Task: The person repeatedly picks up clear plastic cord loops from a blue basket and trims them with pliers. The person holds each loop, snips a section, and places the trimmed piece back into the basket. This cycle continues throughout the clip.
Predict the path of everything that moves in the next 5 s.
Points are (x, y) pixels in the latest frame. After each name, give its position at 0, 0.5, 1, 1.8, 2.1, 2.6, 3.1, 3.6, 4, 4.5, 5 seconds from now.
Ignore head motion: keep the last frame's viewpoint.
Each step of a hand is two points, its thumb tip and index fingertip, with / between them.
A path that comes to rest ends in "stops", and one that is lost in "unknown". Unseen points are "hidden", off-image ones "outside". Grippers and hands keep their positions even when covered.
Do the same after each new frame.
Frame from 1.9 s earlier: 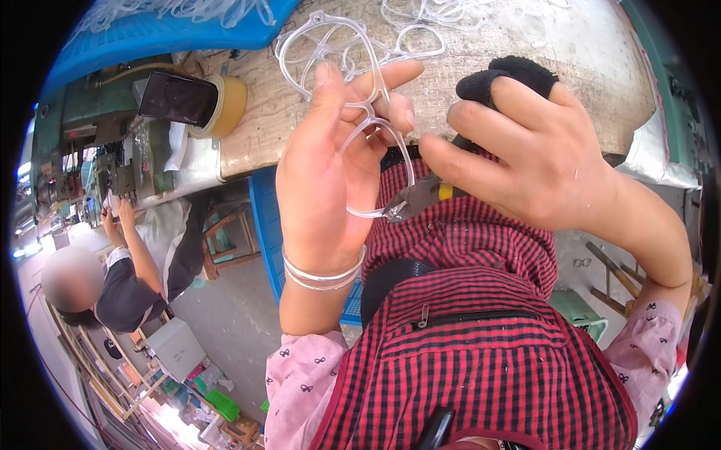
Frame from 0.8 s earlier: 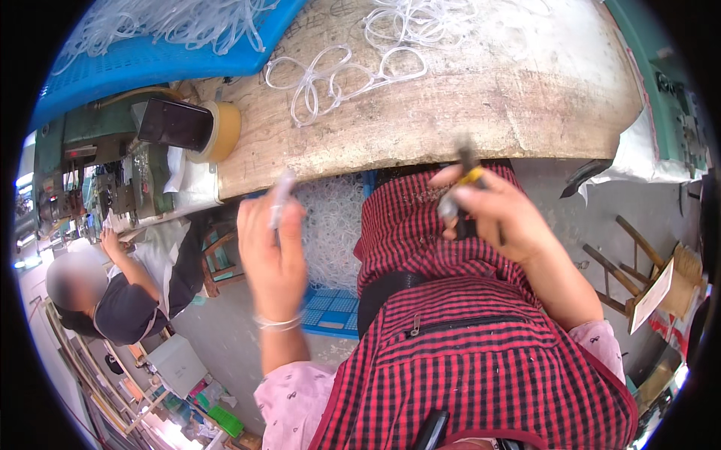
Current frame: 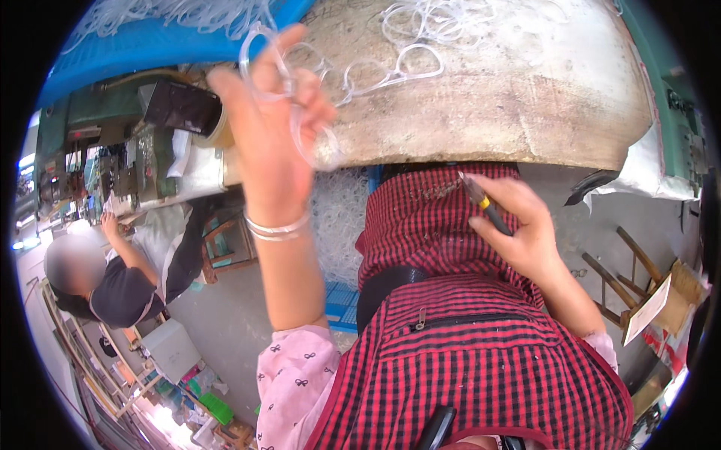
black and yellow cutting pliers: (481, 199) (447, 221) (449, 211) (412, 208) (398, 215) (455, 206) (471, 203) (447, 210) (444, 217) (423, 208) (457, 210)
clear plastic eyeglass frame: (291, 99) (378, 130) (371, 126) (300, 202) (291, 199) hidden hidden hidden hidden hidden hidden
clear plastic eyeglass frame: (393, 73) (393, 73) (393, 73) (393, 73) (393, 73) (395, 65) (364, 125) (401, 135) (370, 138) (339, 201) hidden
left hand: (235, 68)/(295, 34) (306, 87)/(411, 75) (308, 78)/(399, 71) (258, 284)/(240, 131) (244, 242)/(245, 137) (368, 83)/(382, 83) (257, 104)/(369, 40) (319, 83)/(398, 64) (264, 113)/(349, 61) (235, 281)/(232, 107) (290, 91)/(264, 91)
right hand: (477, 222)/(471, 178) (487, 211)/(439, 186) (485, 207)/(457, 184) (424, 234)/(415, 192) (413, 244)/(397, 195) (444, 245)/(439, 207) (474, 218)/(464, 172) (487, 198)/(443, 174) (465, 222)/(445, 196) (432, 224)/(420, 186) (448, 240)/(437, 204)

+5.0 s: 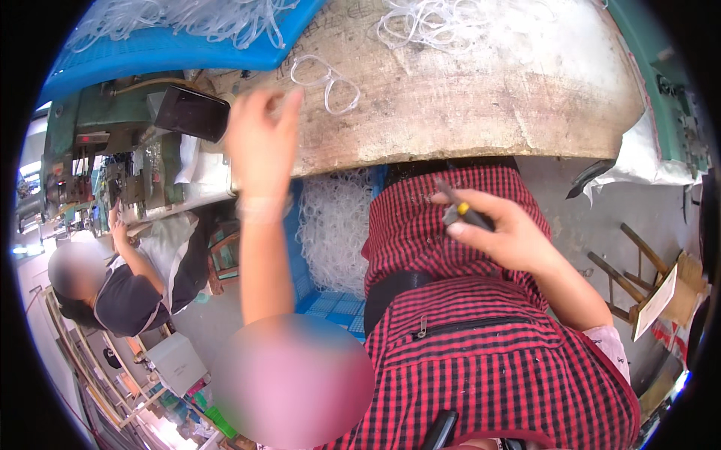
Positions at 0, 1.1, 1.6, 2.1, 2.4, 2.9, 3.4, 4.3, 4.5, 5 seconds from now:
black and yellow cutting pliers: (460, 206) (464, 195) (472, 195) (441, 200) (483, 157) (464, 139) (506, 177) (480, 188) (471, 185) (470, 179)
clear plastic eyeglass frame: (328, 81) (409, 117) (359, 114) (326, 163) (418, 193) (439, 205) hidden hidden hidden hidden
clear plastic eyeglass frame: hidden hidden hidden hidden hidden hidden hidden (409, 76) (419, 86) (421, 90)
left hand: (298, 95)/(274, 95) (342, 54)/(432, 63) (258, 112)/(354, 46) (285, 267)/(254, 82) (337, 147)/(400, 103) (391, 152)/(431, 123) (340, 85)/(357, 63) (309, 35)/(416, 22) (342, 27)/(429, 33) (339, 35)/(432, 39)
right hand: (452, 235)/(440, 202) (498, 184)/(455, 158) (466, 207)/(464, 176) (435, 222)/(425, 186) (491, 169)/(478, 122) (492, 160)/(469, 116) (492, 201)/(473, 177) (496, 196)/(484, 149) (503, 191)/(473, 144) (507, 173)/(487, 149)

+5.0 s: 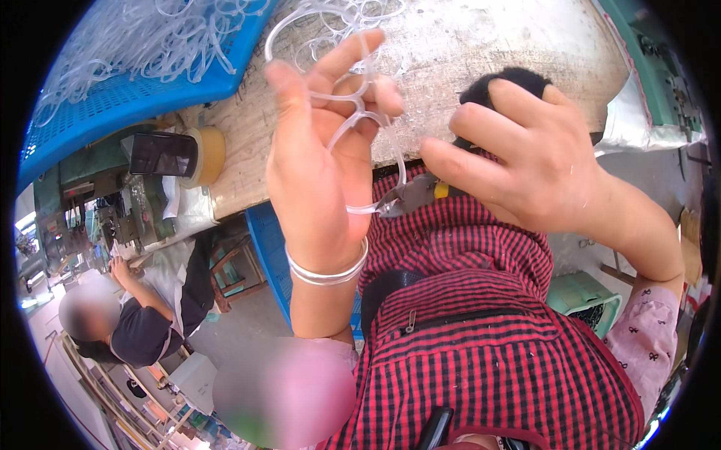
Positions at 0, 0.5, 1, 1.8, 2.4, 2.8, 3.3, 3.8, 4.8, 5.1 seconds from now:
black and yellow cutting pliers: (433, 188) (457, 114) (434, 116) (462, 185) (450, 189) (421, 210) (421, 210) (417, 200) (409, 157) (445, 183)
clear plastic eyeglass frame: (359, 106) (397, 184) (418, 196) hidden hidden hidden hidden hidden hidden hidden
clear plastic eyeglass frame: hidden (338, 49) (338, 49) (312, 93) (298, 121) (342, 141) (345, 139) (271, 173) (397, 229) (366, 250)
left hand: (255, 73)/(366, 43) (293, 141)/(373, 86) (330, 159)/(392, 101) (320, 66)/(312, 52) (222, 101)/(301, 59) (252, 128)/(352, 88) (259, 115)/(360, 87) (190, 257)/(235, 109) (313, 202)/(370, 140) (342, 251)/(369, 211)
right hand: (475, 173)/(445, 153) (476, 133)/(450, 82) (474, 138)/(436, 72) (457, 221)/(439, 179) (456, 210)/(443, 165) (456, 199)/(405, 178) (459, 197)/(423, 181) (429, 212)/(409, 171) (447, 175)/(409, 126) (465, 194)/(434, 156)

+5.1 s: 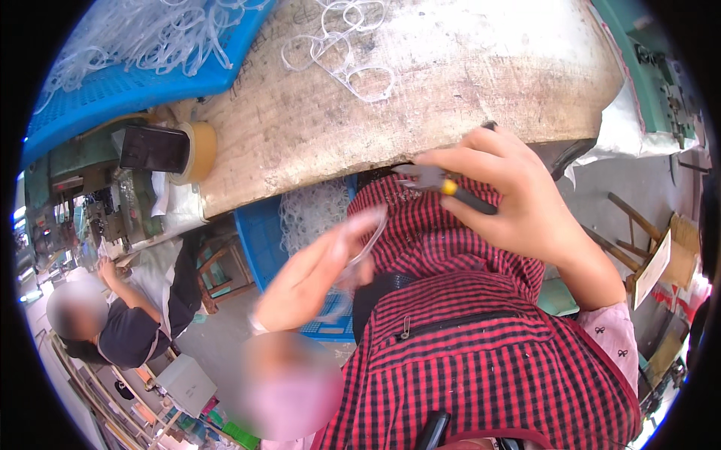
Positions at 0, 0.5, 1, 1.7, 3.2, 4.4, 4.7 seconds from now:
black and yellow cutting pliers: (443, 183) (467, 207) (430, 206) (422, 210) (410, 155) (425, 214) (425, 213)
clear plastic eyeglass frame: (319, 40) (327, 26) (329, 128) (350, 143) (395, 234) hidden hidden
clear plastic eyeglass frame: (348, 71) (348, 71) (348, 71) (348, 71) (348, 71) (354, 135) (367, 139)
left hand: (338, 251)/(364, 211) (314, 41)/(336, 35) (235, 106)/(340, 48) (257, 96)/(366, 67) (313, 202)/(379, 143) (235, 90)/(357, 42) (264, 91)/(381, 67)
right hand: (462, 195)/(433, 157) (461, 240)/(450, 187) (461, 204)/(420, 166) (463, 192)/(430, 176) (446, 172)/(412, 131) (459, 207)/(414, 180) (465, 193)/(419, 182)

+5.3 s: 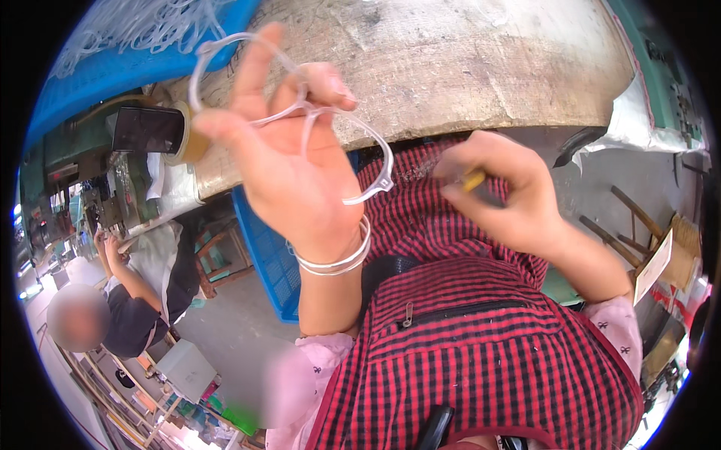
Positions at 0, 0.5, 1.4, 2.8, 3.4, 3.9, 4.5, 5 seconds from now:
black and yellow cutting pliers: (470, 181) (413, 186) (428, 129) (435, 176) (434, 184) (429, 180) (430, 132) (418, 139)
clear plastic eyeglass frame: (306, 108) (266, 167) (413, 203) hidden hidden hidden hidden hidden
clear plastic eyeglass frame: hidden hidden hidden (328, 82) (366, 102) (278, 124) (398, 211) (406, 211)
left hand: (187, 129)/(274, 32) (187, 303)/(167, 112) (319, 155)/(384, 105) (241, 75)/(332, 24) (279, 70)/(361, 45) (179, 175)/(232, 58) (375, 184)/(380, 128) (387, 188)/(386, 135)
right hand: (449, 186)/(441, 163) (427, 198)/(415, 160) (462, 146)/(431, 98) (463, 179)/(423, 133) (471, 170)/(441, 154) (439, 185)/(422, 149) (455, 146)/(420, 94) (447, 154)/(413, 111)

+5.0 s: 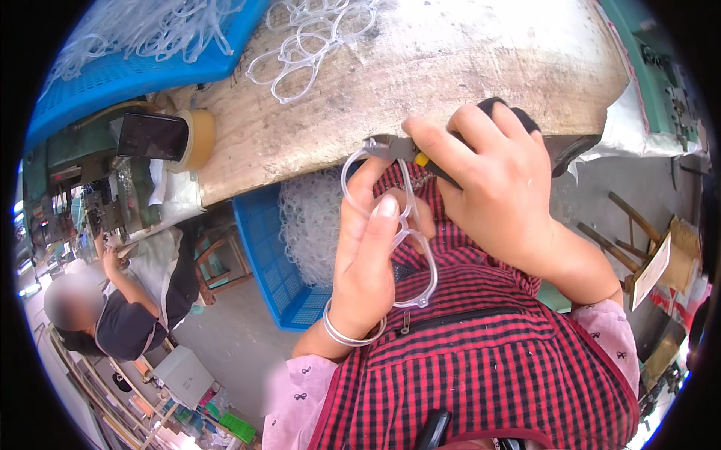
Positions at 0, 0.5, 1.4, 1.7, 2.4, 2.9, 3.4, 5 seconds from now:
black and yellow cutting pliers: (416, 154) (428, 189) (429, 199) (430, 194) (414, 190) (422, 139) (427, 144) (422, 195)
clear plastic eyeglass frame: (335, 34) (335, 34) (367, 120) (369, 117) (282, 157) (398, 211) (412, 217) hidden
clear plastic eyeglass frame: (305, 63) (305, 63) (305, 63) (305, 63) (305, 63) (305, 63) (305, 63) (340, 123)
left hand: (385, 201)/(385, 150) (313, 79)/(306, 59) (263, 76)/(376, 63) (260, 75)/(384, 63) (185, 267)/(231, 76) (301, 176)/(380, 118) (343, 171)/(404, 135) (279, 77)/(382, 72)
right hand: (443, 168)/(411, 128) (426, 249)/(407, 183) (472, 174)/(415, 158) (467, 172)/(427, 157) (434, 213)/(410, 175) (459, 158)/(421, 105) (464, 170)/(427, 118) (457, 188)/(407, 169)

